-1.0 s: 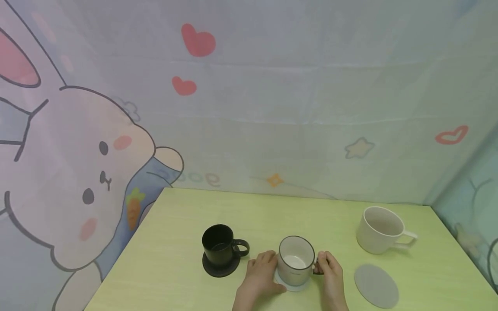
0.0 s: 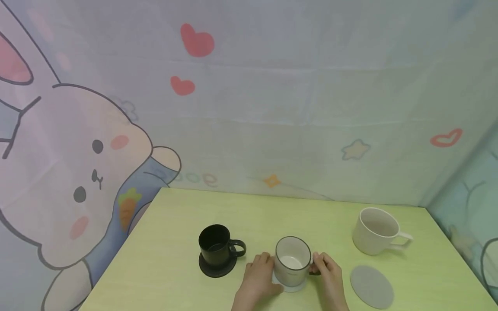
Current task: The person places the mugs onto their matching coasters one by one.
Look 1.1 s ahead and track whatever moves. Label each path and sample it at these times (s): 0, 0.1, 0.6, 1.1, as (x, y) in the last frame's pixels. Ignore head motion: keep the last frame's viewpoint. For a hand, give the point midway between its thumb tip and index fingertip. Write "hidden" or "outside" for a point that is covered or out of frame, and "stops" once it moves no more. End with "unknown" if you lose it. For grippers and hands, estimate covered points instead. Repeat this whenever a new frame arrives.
right hand: (308, 252) (309, 253) (318, 248) (328, 248)

